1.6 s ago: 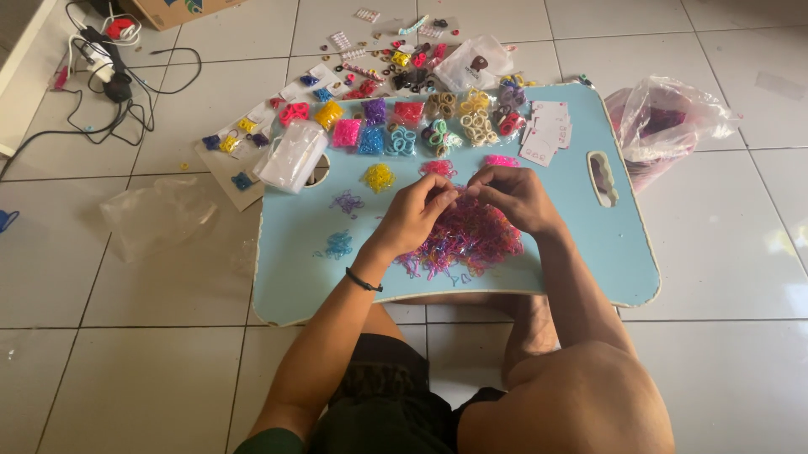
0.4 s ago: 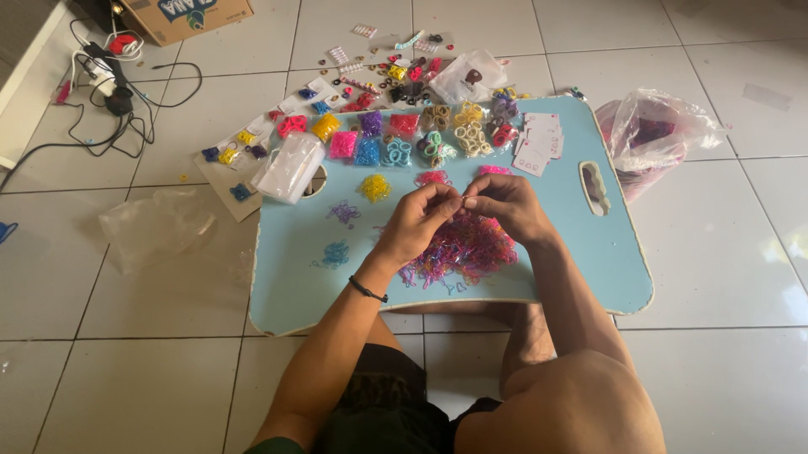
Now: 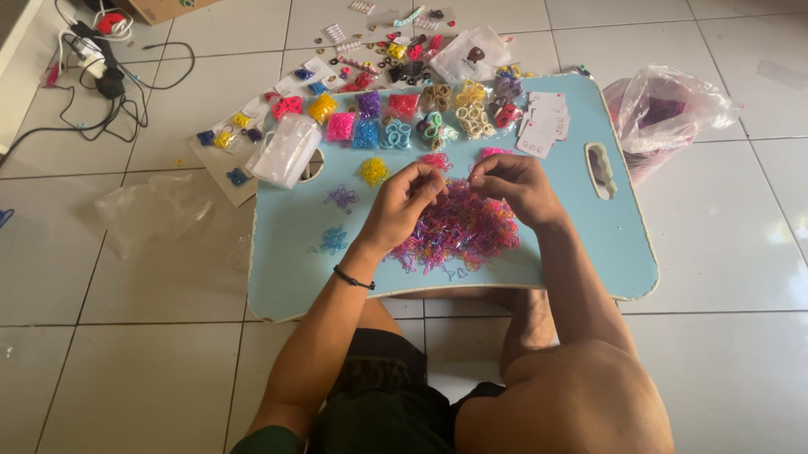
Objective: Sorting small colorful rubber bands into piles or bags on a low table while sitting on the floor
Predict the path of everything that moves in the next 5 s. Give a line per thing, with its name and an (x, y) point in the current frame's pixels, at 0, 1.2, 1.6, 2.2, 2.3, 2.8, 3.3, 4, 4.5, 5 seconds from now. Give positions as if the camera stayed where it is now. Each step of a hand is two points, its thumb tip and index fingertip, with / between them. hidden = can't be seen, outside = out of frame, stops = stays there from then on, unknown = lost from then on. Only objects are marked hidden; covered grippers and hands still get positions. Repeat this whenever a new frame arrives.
left hand: (438, 182)/(443, 182) (252, 190)/(247, 179) unknown
right hand: (473, 182)/(472, 179) (480, 170)/(473, 166) (473, 167)/(472, 168) (479, 167)/(480, 163) (482, 158)/(484, 154) (487, 167)/(488, 171) (489, 176)/(491, 178) (499, 181)/(503, 182) (508, 172)/(520, 180) (512, 155)/(526, 178)

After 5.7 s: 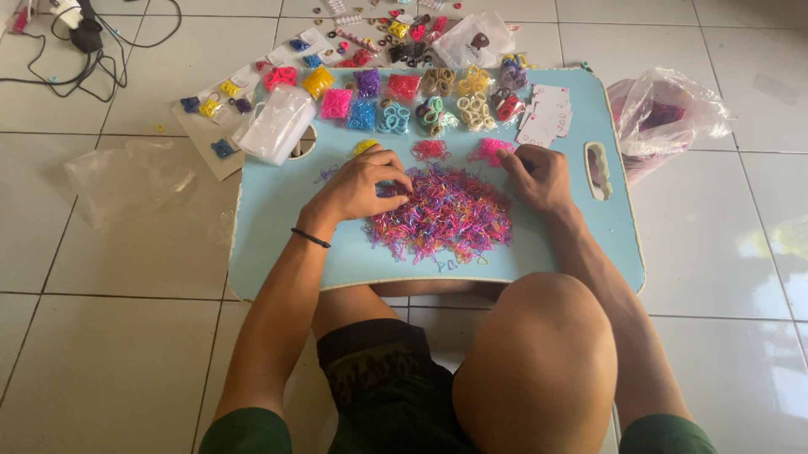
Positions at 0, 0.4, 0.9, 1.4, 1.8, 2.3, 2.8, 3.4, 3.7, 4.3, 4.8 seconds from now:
small yellow rubber band: hidden hidden hidden (409, 179) (396, 158) (368, 145) hidden hidden hidden hidden hidden
left hand: (404, 199)/(406, 190) (407, 187)/(406, 184) (407, 183)/(411, 177) (404, 181)/(408, 177) (393, 162)/(395, 155) (366, 145)/(369, 141) (382, 159)/(388, 159) (390, 187)/(390, 179) (394, 176)/(392, 175) (404, 171)/(409, 170) (362, 145)/(366, 132)

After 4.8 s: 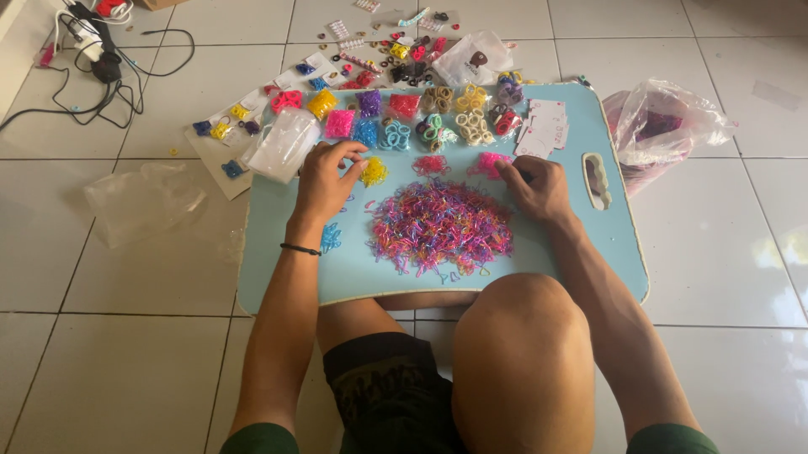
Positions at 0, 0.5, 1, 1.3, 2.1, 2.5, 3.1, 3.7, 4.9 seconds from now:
pile of mixed colorful rubber bands: (441, 226) (441, 226) (441, 226) (441, 226) (458, 224) (448, 228) stops
left hand: (364, 163)/(367, 150) (365, 175)/(366, 170) (383, 208)/(381, 212) (400, 216)/(395, 191) (432, 247)/(428, 208) (412, 238)/(413, 226) (408, 229)/(410, 224) (388, 236)/(394, 232) (385, 238)/(385, 237)

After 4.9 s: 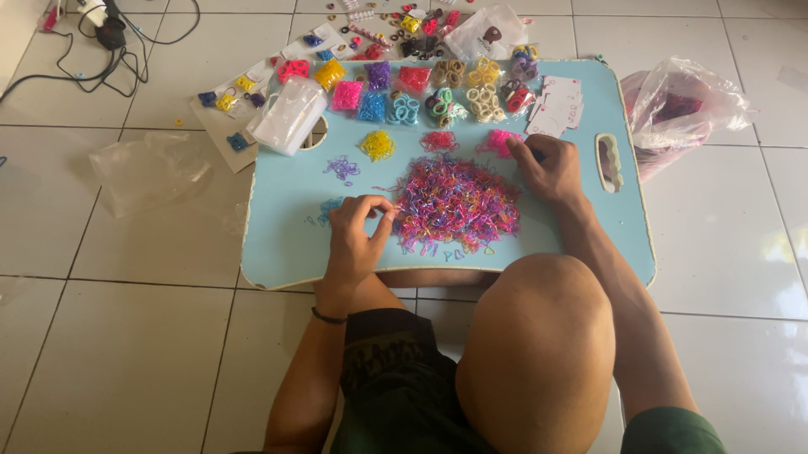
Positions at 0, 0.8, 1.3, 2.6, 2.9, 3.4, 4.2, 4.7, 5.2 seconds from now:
small yellow rubber band: (398, 209) (387, 203) (369, 142) hidden hidden hidden hidden hidden hidden
left hand: (390, 213)/(391, 212) (385, 204)/(386, 205) (361, 145)/(364, 143) (397, 200)/(398, 199) (397, 188)/(403, 187) (375, 140)/(379, 140) (428, 216)/(417, 177) (425, 208)/(429, 172) (407, 227)/(405, 212)

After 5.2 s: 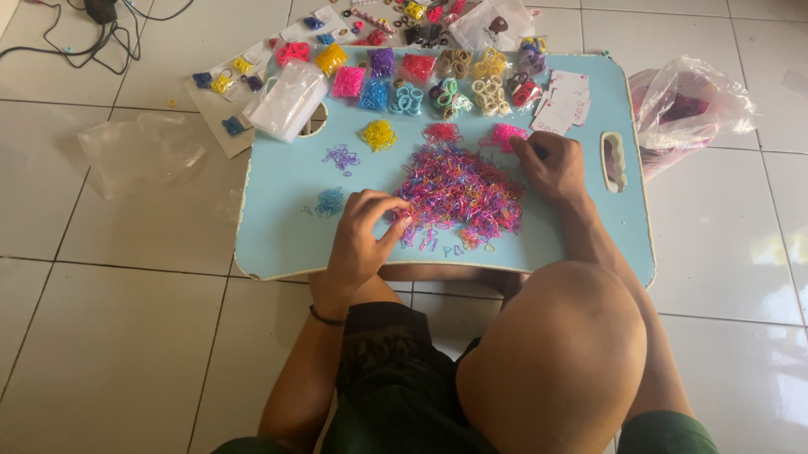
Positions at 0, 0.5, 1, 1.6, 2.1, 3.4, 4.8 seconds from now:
small pink rubber band: hidden hidden hidden hidden (399, 213) (322, 196) (325, 196)
left hand: (408, 220)/(406, 205) (404, 223)/(403, 218) (398, 216)/(400, 211) (392, 210)/(396, 202) (394, 214)/(394, 206) (318, 198)/(322, 194) (319, 199)/(319, 196)

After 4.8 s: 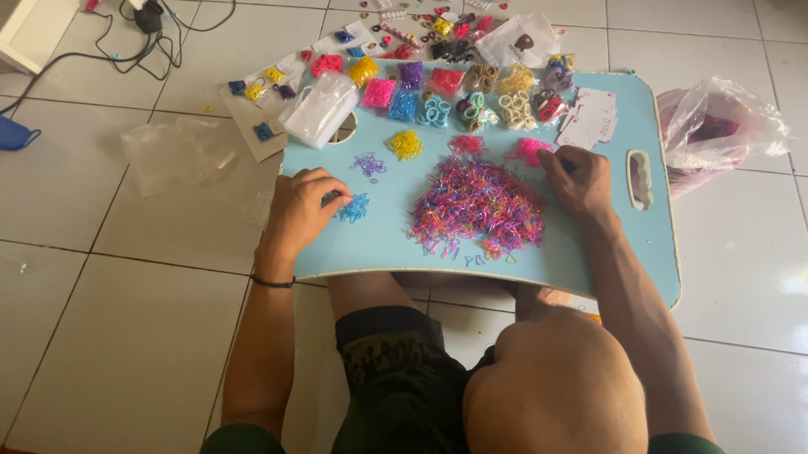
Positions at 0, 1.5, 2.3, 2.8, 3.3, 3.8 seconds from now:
small pink rubber band: (351, 198) (332, 190) (353, 196) (342, 185) (373, 160) (529, 131)
left hand: (345, 200)/(345, 197) (330, 200)/(329, 190) (346, 202)/(351, 199) (338, 189)/(341, 184) (372, 163)/(368, 157) (523, 135)/(525, 133)
right hand: (542, 151)/(555, 174) (543, 154)/(554, 174) (545, 147)/(557, 173) (544, 148)/(556, 172) (542, 151)/(553, 171) (574, 128)/(573, 147)

